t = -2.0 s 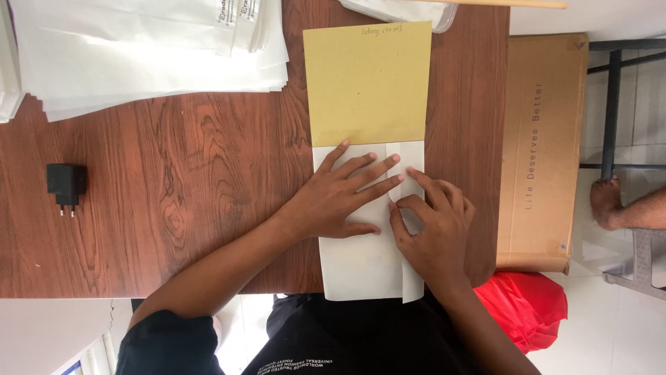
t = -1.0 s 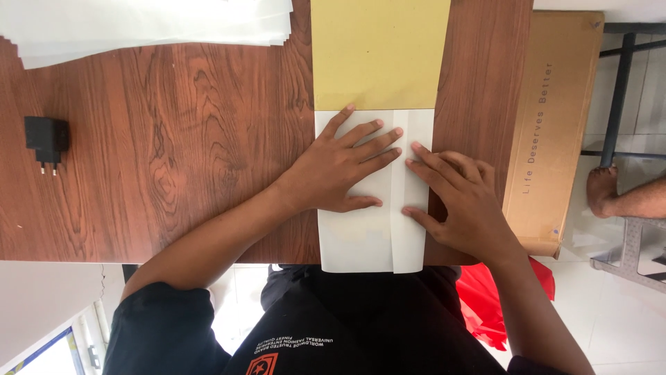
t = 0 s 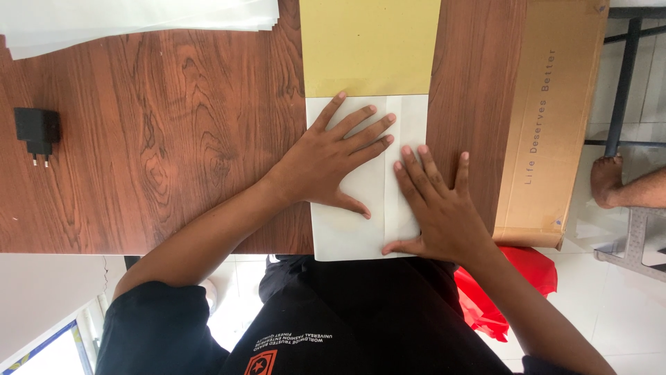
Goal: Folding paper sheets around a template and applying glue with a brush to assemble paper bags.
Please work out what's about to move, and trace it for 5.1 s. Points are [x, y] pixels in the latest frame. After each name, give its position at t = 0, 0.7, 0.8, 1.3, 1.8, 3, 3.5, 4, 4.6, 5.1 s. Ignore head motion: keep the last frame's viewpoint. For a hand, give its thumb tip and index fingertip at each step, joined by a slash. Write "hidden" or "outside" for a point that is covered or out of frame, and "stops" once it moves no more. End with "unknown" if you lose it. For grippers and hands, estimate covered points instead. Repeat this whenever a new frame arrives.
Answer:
left hand: [372, 221]/[392, 141] [374, 223]/[389, 140] [375, 222]/[388, 141] [375, 211]/[393, 141] [394, 170]/[401, 115] [391, 175]/[399, 116] [397, 173]/[401, 110] [384, 157]/[402, 113] [380, 152]/[400, 114] [368, 144]/[390, 121]
right hand: [377, 251]/[391, 164] [395, 298]/[385, 244] [410, 296]/[399, 237] [403, 159]/[408, 118] [395, 176]/[406, 128] [393, 288]/[394, 234] [415, 219]/[400, 188] [384, 241]/[380, 194] [398, 286]/[379, 253] [422, 165]/[416, 119]

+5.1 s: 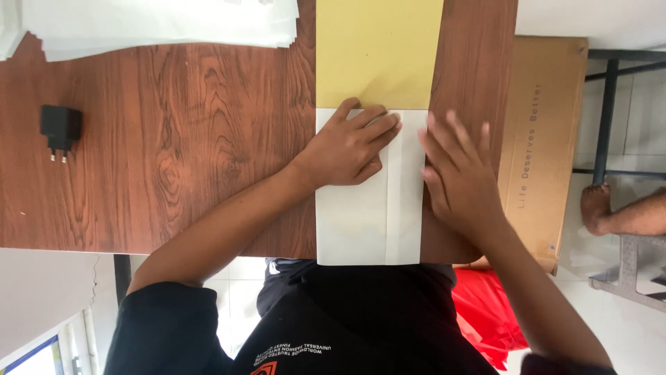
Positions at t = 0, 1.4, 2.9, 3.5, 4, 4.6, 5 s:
left hand: [374, 152]/[394, 131] [377, 150]/[391, 126] [376, 139]/[387, 131] [372, 149]/[383, 136] [379, 165]/[403, 153] [394, 183]/[417, 167] [394, 179]/[438, 162]
right hand: [424, 170]/[419, 129] [442, 272]/[423, 239] [424, 150]/[418, 138] outside outside outside outside

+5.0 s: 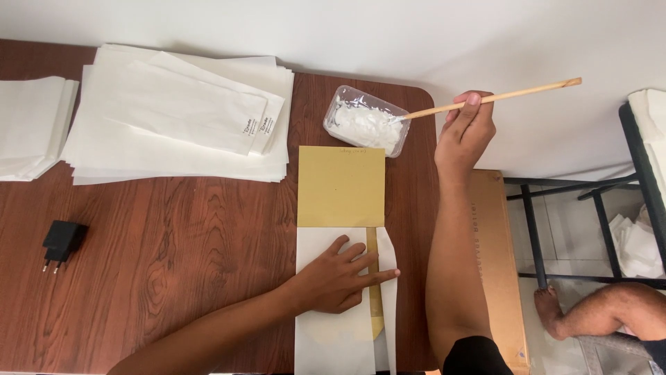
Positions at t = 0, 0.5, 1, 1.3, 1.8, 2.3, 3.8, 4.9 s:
long wooden glue brush: [487, 99] [491, 99] [457, 97] [502, 103] [371, 265] [393, 274] [391, 347] [411, 300]
left hand: [363, 287]/[397, 272] [349, 266]/[368, 253] [340, 266]/[339, 253] [328, 266]/[330, 254] [326, 271]/[331, 256] [324, 270]/[332, 253] [353, 267]/[386, 266] [371, 300]/[387, 283]
right hand: [479, 98]/[456, 104] [490, 96]/[466, 103] [452, 97]/[439, 108] [513, 99]/[490, 98] [401, 261]/[394, 261] [443, 287]/[422, 274] outside/[395, 362] [412, 294]/[412, 289]

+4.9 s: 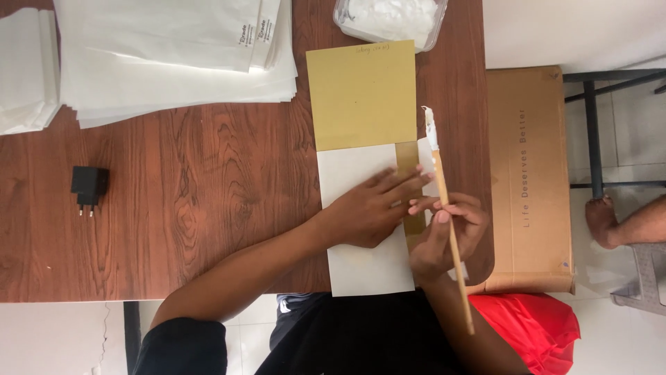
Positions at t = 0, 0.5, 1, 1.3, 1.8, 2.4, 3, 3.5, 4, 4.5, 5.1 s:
long wooden glue brush: [447, 217] [468, 222] [484, 216] [472, 219] [482, 221] [472, 220] [486, 225] [484, 112] [461, 106] [474, 202] [502, 172]
left hand: [402, 221]/[419, 202] [379, 197]/[381, 179] [377, 193]/[371, 166] [378, 193]/[370, 165] [377, 195]/[370, 163] [378, 202]/[371, 163] [378, 209]/[371, 164] [383, 224]/[373, 164] stops
right hand: [448, 211]/[448, 206] [445, 195]/[447, 190] [446, 187]/[440, 178] [430, 187]/[425, 180] [435, 190]/[429, 185] [430, 188]/[426, 180] [433, 190]/[427, 187] [435, 150]/[425, 162] [414, 147]/[413, 149] [412, 177]/[412, 177] [430, 162]/[424, 163]

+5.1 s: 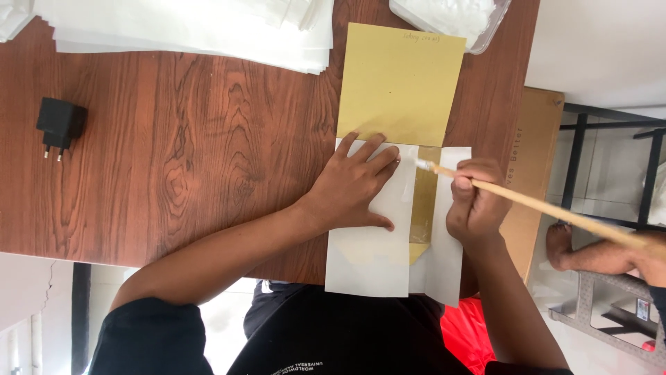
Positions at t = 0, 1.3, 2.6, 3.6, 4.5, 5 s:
folded white paper sheet: [394, 220] [388, 218] [382, 224] stops
long wooden glue brush: [539, 205] [523, 145] outside outside outside [639, 14]
left hand: [392, 227]/[396, 163] [390, 236]/[395, 166] [390, 243]/[390, 164] [387, 240]/[390, 165] stops
right hand: [465, 178]/[454, 176] [459, 175]/[445, 189] outside/[607, 8] outside outside [611, 6]/[584, 8]

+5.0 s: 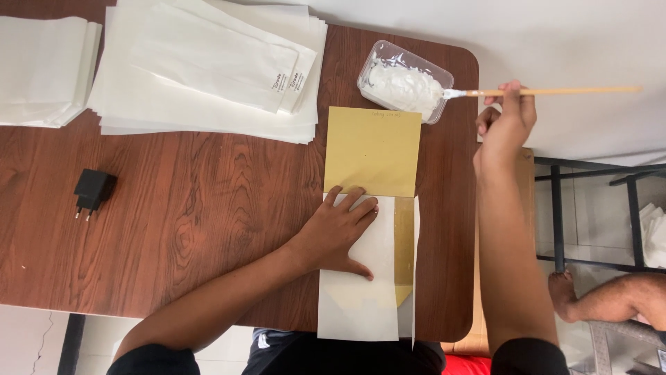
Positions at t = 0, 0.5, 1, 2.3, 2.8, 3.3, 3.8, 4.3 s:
folded white paper sheet: [368, 267] [370, 260] [381, 258] [381, 258] [381, 259] [380, 259] [370, 260] [369, 259]
long wooden glue brush: [540, 92] [459, 270] [505, 298] [502, 288] [477, 241] [501, 245] [497, 283] [489, 252]
left hand: [372, 276]/[374, 213] [372, 283]/[377, 211] [373, 290]/[376, 210] stops
right hand: [519, 87]/[502, 88] [469, 269]/[452, 262] [472, 282]/[462, 279] [433, 266]/[431, 264] [420, 254]/[418, 262] [428, 244]/[424, 248] [425, 256]/[420, 256] [418, 242]/[414, 247]

